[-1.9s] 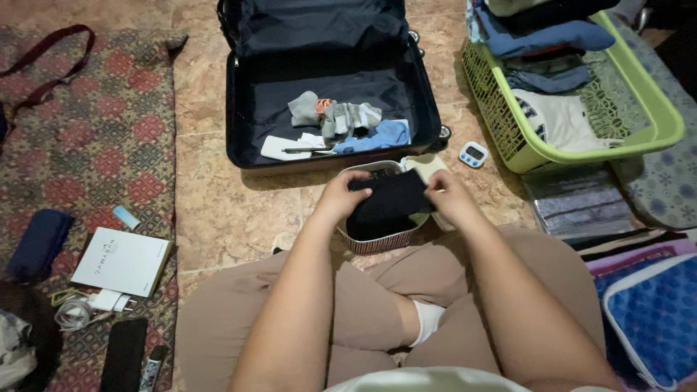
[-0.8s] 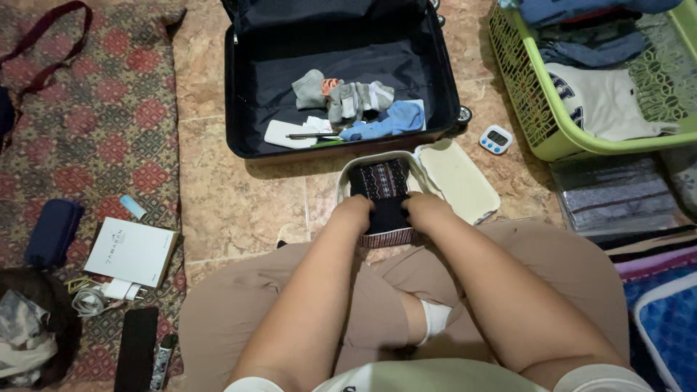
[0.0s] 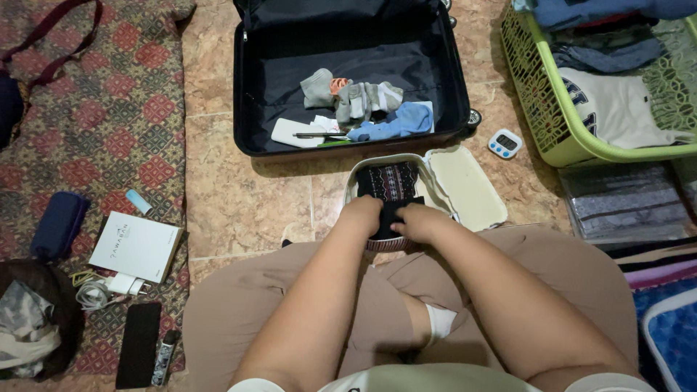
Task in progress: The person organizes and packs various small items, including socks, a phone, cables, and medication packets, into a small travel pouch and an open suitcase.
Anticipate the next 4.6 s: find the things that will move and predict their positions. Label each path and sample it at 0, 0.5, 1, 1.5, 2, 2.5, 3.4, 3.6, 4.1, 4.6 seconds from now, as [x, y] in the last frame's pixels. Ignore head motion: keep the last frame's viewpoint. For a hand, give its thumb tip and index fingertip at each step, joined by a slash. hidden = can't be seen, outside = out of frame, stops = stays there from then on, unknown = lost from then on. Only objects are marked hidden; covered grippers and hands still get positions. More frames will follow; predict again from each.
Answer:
blue socks with dark band: [379, 128] [379, 128] [371, 125] [379, 100] [384, 148] [413, 180] [396, 209] [402, 212] [402, 214] [413, 211]
left hand: [370, 220]/[377, 212] [374, 182]/[383, 167] [365, 166]/[366, 155] [360, 158]/[354, 145] [351, 121]/[386, 121] [409, 186]/[418, 174] [389, 216]/[380, 195] [398, 225]/[384, 197] [381, 225]/[395, 211] [385, 210]/[391, 197]
right hand: [393, 228]/[400, 220] [407, 167]/[403, 160] [382, 135]/[383, 133] [398, 104]/[396, 98] [417, 178]/[406, 164] [428, 174]/[436, 137] [414, 206]/[414, 197] [428, 202]/[426, 202] [415, 218]/[415, 216] [417, 173]/[422, 174]

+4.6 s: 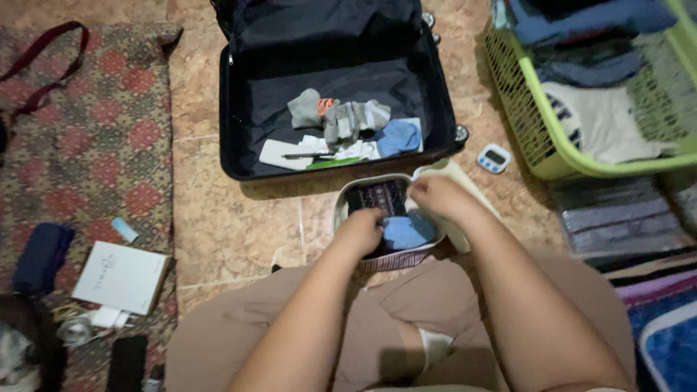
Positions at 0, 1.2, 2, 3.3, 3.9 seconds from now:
blue socks: [399, 137] [383, 138] [412, 195] [383, 201] [373, 230]
left hand: [378, 230]/[384, 216] [351, 173]/[353, 170] [387, 173]/[403, 192] [375, 199]/[373, 191] [350, 217]/[354, 214]
right hand: [409, 192]/[414, 193] [391, 137]/[391, 125] [425, 182]/[423, 172] [399, 199]/[404, 178] [384, 228]/[384, 210]

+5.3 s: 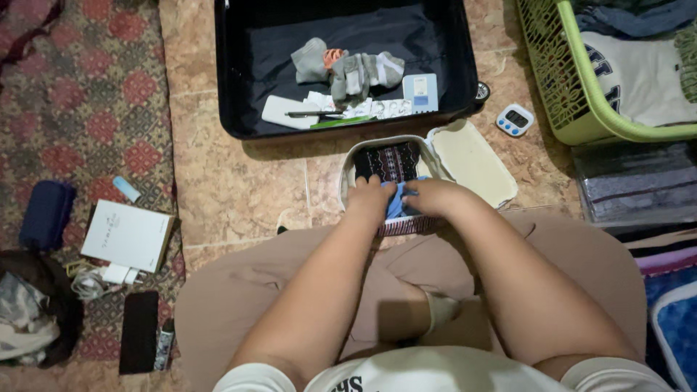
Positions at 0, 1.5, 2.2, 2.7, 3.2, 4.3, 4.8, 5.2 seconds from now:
gray and white socks: [355, 74] [377, 75] [417, 161] [400, 167] [404, 166] [397, 162] stops
left hand: [378, 208]/[390, 192] [351, 123]/[350, 118] [393, 148]/[400, 147] [387, 171]/[373, 150] [385, 195]/[383, 168] [414, 204]/[408, 172] [418, 185]/[406, 154] [416, 210]/[406, 174]
right hand: [406, 204]/[404, 193] [399, 82]/[409, 70] [432, 155]/[431, 155] [420, 162]/[422, 162] [426, 168]/[423, 161] [396, 187]/[393, 162] stops

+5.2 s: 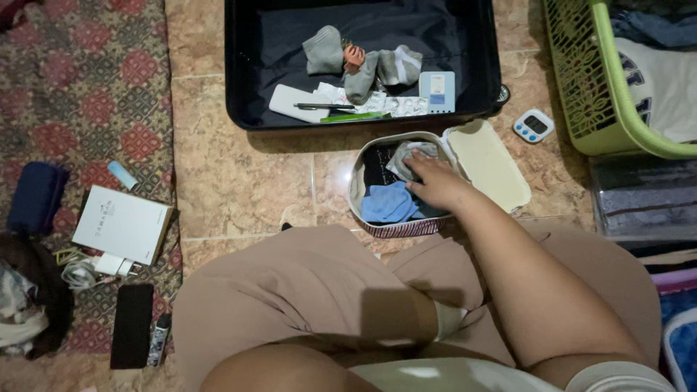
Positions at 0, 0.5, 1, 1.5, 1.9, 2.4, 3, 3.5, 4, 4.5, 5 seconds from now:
gray and white socks: [411, 159] [412, 158] [413, 156] [425, 153] stops
gray and white socks: [400, 65] [400, 65] [400, 65] [397, 64] [403, 51] [464, 111] [437, 153] [442, 145] [437, 153] [405, 140] [392, 161]
left hand: [430, 210]/[421, 171] [425, 188]/[415, 163] [404, 204]/[397, 182] [386, 141]/[379, 151] [379, 132]/[374, 147] [415, 130]/[432, 121] [425, 148]/[422, 150] [415, 156]/[409, 138] [416, 139]/[426, 144] [383, 126]/[393, 121] [372, 169]/[368, 143]
right hand: [409, 185]/[407, 158] [409, 185]/[406, 158] [413, 175]/[412, 155] [391, 90]/[392, 76] [396, 75]/[402, 61] [474, 137]/[488, 108] [456, 156]/[455, 131] [471, 127]/[475, 114] [464, 138]/[472, 119] [437, 138]/[442, 117] [399, 171]/[403, 159]

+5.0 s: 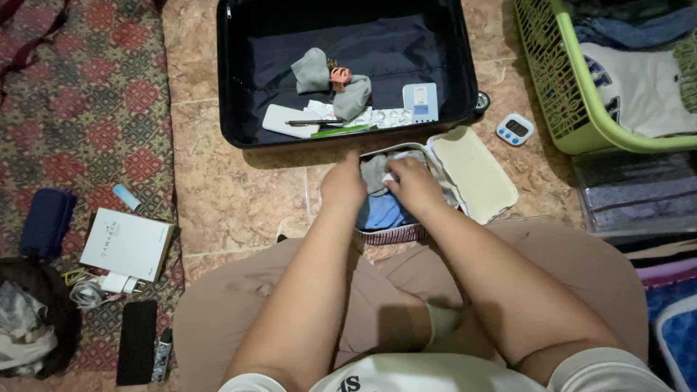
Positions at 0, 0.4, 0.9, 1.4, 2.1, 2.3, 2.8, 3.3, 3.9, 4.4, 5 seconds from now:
gray socks: [352, 98] [352, 98] [352, 98] [352, 98] [363, 101] [378, 91] [448, 163] [425, 189] [416, 188] [423, 186] [422, 188]
left hand: [359, 181]/[354, 157] [351, 172]/[351, 170] [353, 177]/[355, 172] [351, 128]/[351, 148] [336, 130]/[356, 149] [340, 128]/[359, 142] [425, 150]/[431, 140] [410, 201]/[400, 184] [394, 203]/[391, 186] [385, 206]/[384, 202] [381, 208]/[383, 204]
right hand: [385, 182]/[388, 169] [377, 200]/[367, 181] [368, 204]/[363, 180] [390, 126]/[387, 107] [370, 93]/[372, 89] [387, 85]/[392, 72] [462, 157]/[461, 143] [434, 184]/[442, 170] [441, 196]/[435, 179] [413, 212]/[419, 195] [411, 211]/[411, 189]

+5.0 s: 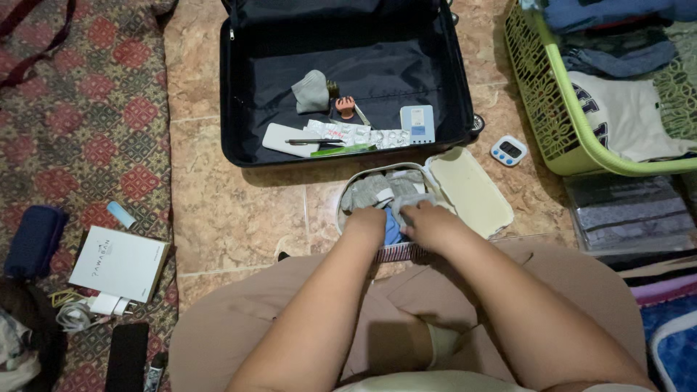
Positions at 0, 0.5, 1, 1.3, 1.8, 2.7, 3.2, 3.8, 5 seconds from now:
gray socks: [310, 91] [310, 91] [310, 91] [300, 95] [296, 100] [384, 205] [382, 216] [401, 215] [394, 210]
left hand: [374, 227]/[376, 223] [385, 202]/[381, 199] [327, 175]/[309, 149] [325, 183]/[305, 152] [320, 163]/[308, 144] [384, 215]/[372, 177] [369, 228]/[358, 203] [383, 212]/[386, 203] [387, 208]/[382, 185]
right hand: [403, 230]/[403, 208] [399, 212]/[400, 205] [334, 135]/[329, 111] [310, 114]/[309, 110] [316, 109]/[311, 103] [393, 215]/[398, 208] [392, 226]/[395, 202] [420, 226]/[412, 201] [426, 198]/[422, 181]

